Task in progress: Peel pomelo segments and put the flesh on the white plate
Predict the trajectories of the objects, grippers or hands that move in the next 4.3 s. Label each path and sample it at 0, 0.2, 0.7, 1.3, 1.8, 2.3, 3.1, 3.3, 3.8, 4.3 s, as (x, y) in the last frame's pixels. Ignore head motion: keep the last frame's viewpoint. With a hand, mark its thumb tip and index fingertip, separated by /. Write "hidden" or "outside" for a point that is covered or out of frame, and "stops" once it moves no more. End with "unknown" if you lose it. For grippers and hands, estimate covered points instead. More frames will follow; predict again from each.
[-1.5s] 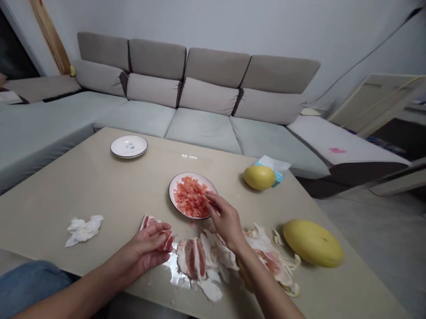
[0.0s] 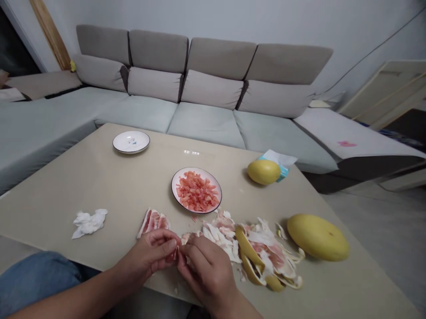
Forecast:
piece of red pomelo flesh: (174, 251) (175, 254) (167, 234) (186, 297) (179, 270) (180, 292) (174, 310) (167, 288) (165, 268) (179, 262)
pomelo wedge with ragged white pith: (189, 239) (189, 239) (189, 239) (189, 239) (189, 239) (189, 239) (169, 209) (149, 189) (155, 193) (155, 193)
left hand: (179, 241)/(179, 243) (178, 242)/(178, 245) (168, 224)/(172, 225) (190, 282)/(187, 289) (185, 260)/(181, 268) (190, 281)/(185, 288) (187, 302)/(187, 305) (187, 302)/(185, 303) (175, 260)/(175, 263) (185, 253)/(184, 250)
right hand: (183, 251)/(180, 257) (182, 256)/(178, 263) (194, 250)/(186, 247) (235, 236)/(230, 239) (252, 228)/(247, 227) (232, 238)/(222, 226) (172, 224)/(170, 190) (147, 203)/(153, 179) (174, 198)/(175, 207) (182, 263)/(176, 256)

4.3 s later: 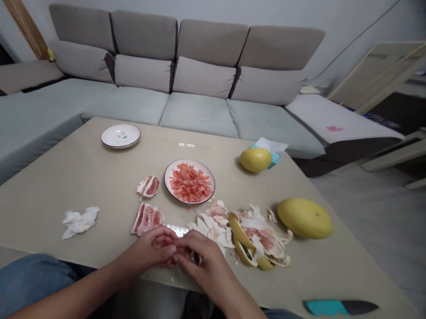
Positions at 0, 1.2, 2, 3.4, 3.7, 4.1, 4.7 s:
piece of red pomelo flesh: (172, 254) (170, 242) (175, 243) (170, 246) stops
left hand: (178, 245)/(178, 241) (171, 243)/(172, 233) (170, 239)/(174, 231) (175, 254)/(172, 245) (175, 256)/(172, 248) stops
right hand: (176, 254)/(169, 248) (205, 197)/(204, 194) (175, 247)/(173, 241) (177, 257)/(171, 249) (177, 257)/(171, 245) (178, 259)/(171, 250) (177, 263)/(171, 252)

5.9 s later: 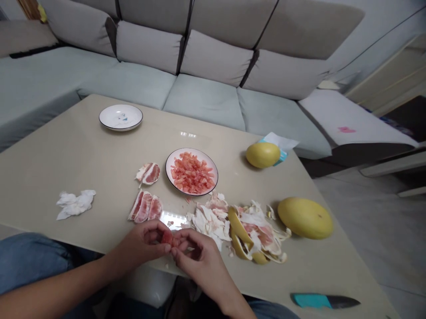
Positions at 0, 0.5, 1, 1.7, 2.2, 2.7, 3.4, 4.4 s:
piece of red pomelo flesh: (168, 238) (168, 236) (166, 233) (165, 229) (165, 230) (166, 232) (166, 235) (167, 231)
left hand: (171, 247)/(169, 241) (171, 244)/(168, 236) (171, 240)/(168, 235) (171, 235)/(166, 232) (172, 237)/(167, 233) (173, 239)/(168, 235) (172, 237)/(169, 235) (169, 233)/(167, 232)
right hand: (171, 248)/(170, 243) (174, 245)/(172, 237) (174, 241)/(173, 233) (173, 239)/(173, 234) (172, 240)/(173, 236) (175, 237)/(174, 237) (179, 234)/(174, 237) (201, 199)/(199, 200)

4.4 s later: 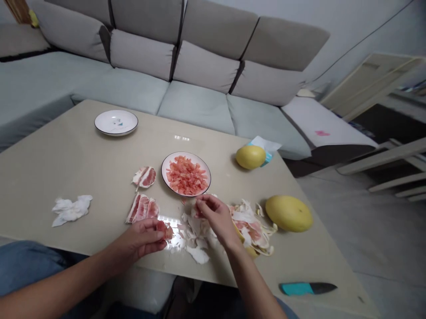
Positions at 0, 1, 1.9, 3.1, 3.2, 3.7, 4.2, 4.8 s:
right hand: (197, 200)/(194, 201) (171, 238)/(171, 229) (177, 232)/(175, 240) (203, 190)/(201, 185) (205, 191)/(203, 184) (171, 241)/(167, 231) (170, 238)/(174, 237) (176, 231)/(177, 231)

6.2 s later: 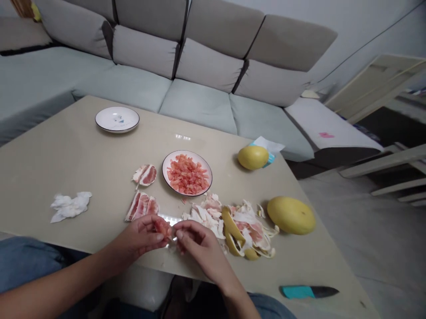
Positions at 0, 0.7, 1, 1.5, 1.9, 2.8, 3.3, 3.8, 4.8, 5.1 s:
piece of red pomelo flesh: (164, 229) (167, 236) (166, 237) (167, 238) (167, 238) (163, 231) (162, 230) (160, 228) (165, 236) (166, 241)
right hand: (177, 231)/(174, 229) (174, 241)/(168, 234) (171, 241)/(168, 235) (171, 240)/(170, 236) (173, 241)/(171, 234) (176, 237)/(175, 230) (193, 199)/(189, 197) (194, 204)/(188, 200) (176, 244)/(170, 242) (175, 247)/(170, 245)

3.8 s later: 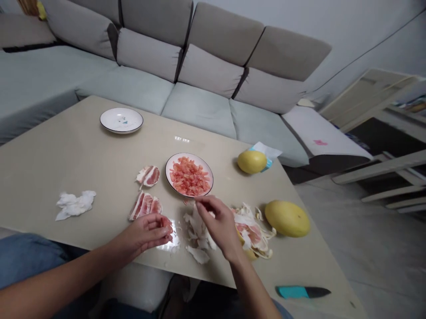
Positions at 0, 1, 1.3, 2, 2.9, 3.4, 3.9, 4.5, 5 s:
piece of red pomelo flesh: (166, 227) (170, 234) (171, 239) (171, 236) (171, 235) (169, 236) (172, 240) (173, 243) (176, 241)
left hand: (170, 229)/(169, 227) (173, 237)/(174, 227) (173, 237)/(174, 233) (173, 232)/(172, 231) (171, 229)/(171, 226) (170, 228)/(172, 225) (177, 253)/(176, 231) (179, 249)/(179, 243) (177, 243)/(176, 238)
right hand: (198, 204)/(192, 201) (181, 243)/(175, 240) (180, 246)/(175, 243) (179, 245)/(175, 236) (183, 250)/(177, 245) (193, 233)/(188, 230) (176, 247)/(176, 232) (178, 244)/(176, 244) (180, 240)/(180, 239)

